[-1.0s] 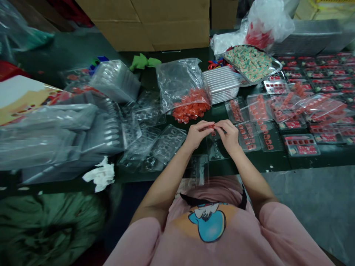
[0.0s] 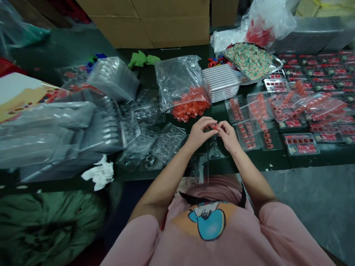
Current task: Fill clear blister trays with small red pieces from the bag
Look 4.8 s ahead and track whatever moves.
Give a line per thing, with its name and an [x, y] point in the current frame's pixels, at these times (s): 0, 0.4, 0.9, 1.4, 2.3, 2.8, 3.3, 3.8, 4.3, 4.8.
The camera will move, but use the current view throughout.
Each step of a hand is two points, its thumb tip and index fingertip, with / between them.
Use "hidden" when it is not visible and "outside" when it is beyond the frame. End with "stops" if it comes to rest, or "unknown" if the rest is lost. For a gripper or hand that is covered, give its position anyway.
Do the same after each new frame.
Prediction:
small red plastic piece: [215, 126] [216, 129] [214, 137] hidden hidden hidden hidden hidden hidden hidden
small red plastic piece: hidden hidden hidden [205, 115] [209, 132] [214, 138] stops
left hand: [218, 131]/[217, 126] [215, 130]/[217, 127] [215, 138]/[218, 137] [216, 138]/[219, 140] [208, 131]/[208, 128] [216, 143]/[214, 139] [214, 140]/[211, 137] [213, 140]/[211, 137] [215, 142]/[212, 138] [212, 139]/[211, 134]
right hand: [216, 127]/[218, 129] [218, 129]/[218, 131] [220, 131]/[220, 133] [207, 118]/[204, 117] [210, 135]/[209, 131] [214, 140]/[215, 139] [215, 139]/[217, 139] [217, 140]/[218, 142] [218, 136]/[222, 136] [219, 136]/[224, 136]

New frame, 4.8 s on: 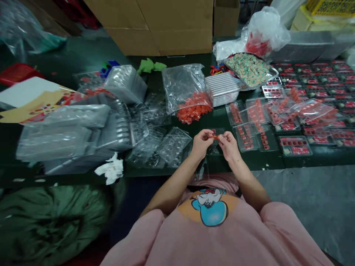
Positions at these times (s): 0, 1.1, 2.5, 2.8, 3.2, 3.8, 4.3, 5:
small red plastic piece: [216, 137] [226, 138] hidden hidden hidden hidden hidden hidden
small red plastic piece: hidden hidden hidden [209, 113] [206, 121] [211, 135] hidden hidden
left hand: [214, 140]/[213, 135] [205, 123]/[204, 113] [215, 142]/[217, 141] [214, 140]/[215, 137] [204, 127]/[203, 123] [211, 138]/[210, 133] [209, 144]/[208, 141] [214, 145]/[217, 144]
right hand: [220, 136]/[225, 137] [228, 137]/[232, 137] [215, 128]/[214, 127] [211, 117]/[207, 114] [206, 124]/[205, 120] [212, 139]/[212, 134] [223, 150]/[223, 149] [221, 149]/[220, 148]

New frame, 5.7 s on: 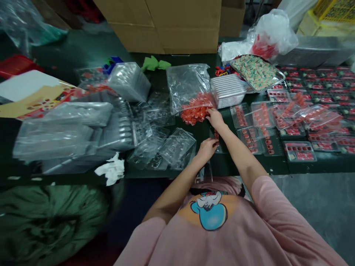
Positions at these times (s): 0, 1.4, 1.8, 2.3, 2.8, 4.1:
left hand: [217, 145]/[219, 142] [217, 149]/[219, 144] [220, 152]/[223, 151] [221, 152]/[223, 151] [204, 133]/[203, 130] [205, 148]/[207, 143]
right hand: [209, 117]/[206, 113] [224, 145]/[222, 144] [225, 146]/[223, 146] [206, 123]/[202, 121] [206, 123]/[203, 122] [224, 142]/[223, 142]

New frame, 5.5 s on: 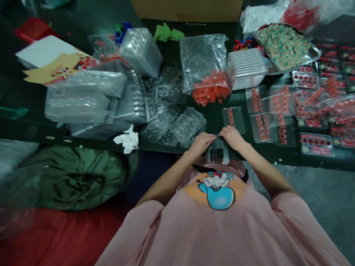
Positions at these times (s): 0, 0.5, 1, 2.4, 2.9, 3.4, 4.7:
small red plastic piece: hidden [220, 98] [212, 121] [221, 134] hidden hidden hidden
small red plastic piece: hidden hidden hidden hidden [225, 95] [217, 109] [218, 140]
left hand: [215, 140]/[217, 139] [215, 140]/[218, 140] [210, 126]/[209, 121] [215, 146]/[216, 144] [215, 141]/[217, 141] [212, 127]/[212, 119] [215, 144]/[217, 140]
right hand: [221, 136]/[221, 138] [223, 103]/[218, 99] [215, 123]/[211, 119] [221, 134]/[222, 133] [225, 100]/[224, 95] [218, 111]/[219, 109] [220, 142]/[218, 140]

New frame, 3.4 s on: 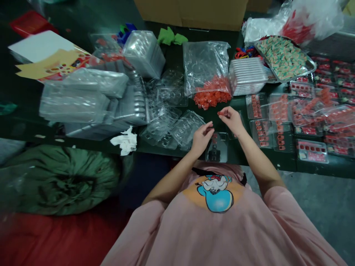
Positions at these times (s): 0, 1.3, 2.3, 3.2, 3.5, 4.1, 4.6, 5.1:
small red plastic piece: [219, 114] [219, 144] hidden hidden hidden hidden hidden hidden
small red plastic piece: hidden hidden hidden [214, 124] [216, 132] [213, 138] [215, 140] [219, 137]
left hand: [213, 131]/[214, 124] [216, 148]/[217, 144] [216, 148]/[218, 147] [210, 129]/[210, 120] [215, 133]/[214, 131] [213, 138]/[211, 133] [214, 141]/[212, 136] [218, 141]/[218, 135]
right hand: [219, 116]/[220, 113] [221, 146]/[219, 144] [221, 129]/[218, 128] [215, 124]/[215, 124] [217, 133]/[216, 131] [214, 142]/[213, 138] [219, 142]/[218, 139] [219, 137]/[221, 136]

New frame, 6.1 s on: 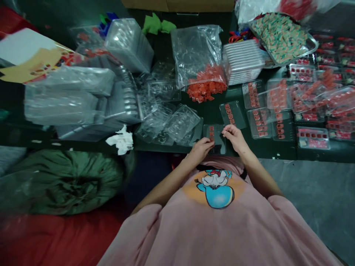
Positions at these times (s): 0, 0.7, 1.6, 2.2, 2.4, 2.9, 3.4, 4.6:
small red plastic piece: hidden [212, 99] [208, 128] [212, 128] [212, 131] [213, 139] hidden hidden
left hand: [213, 147]/[217, 144] [212, 136]/[214, 131] [207, 129]/[205, 125] [210, 133]/[210, 126] [214, 136]/[213, 127] [213, 143]/[216, 139] [212, 144]/[216, 141] [218, 148]/[218, 132]
right hand: [223, 131]/[224, 131] [212, 102]/[209, 101] [208, 133]/[208, 129] [212, 130]/[216, 131] [212, 130]/[216, 132] [222, 132]/[223, 133] [221, 136]/[221, 136] [231, 134]/[226, 131]

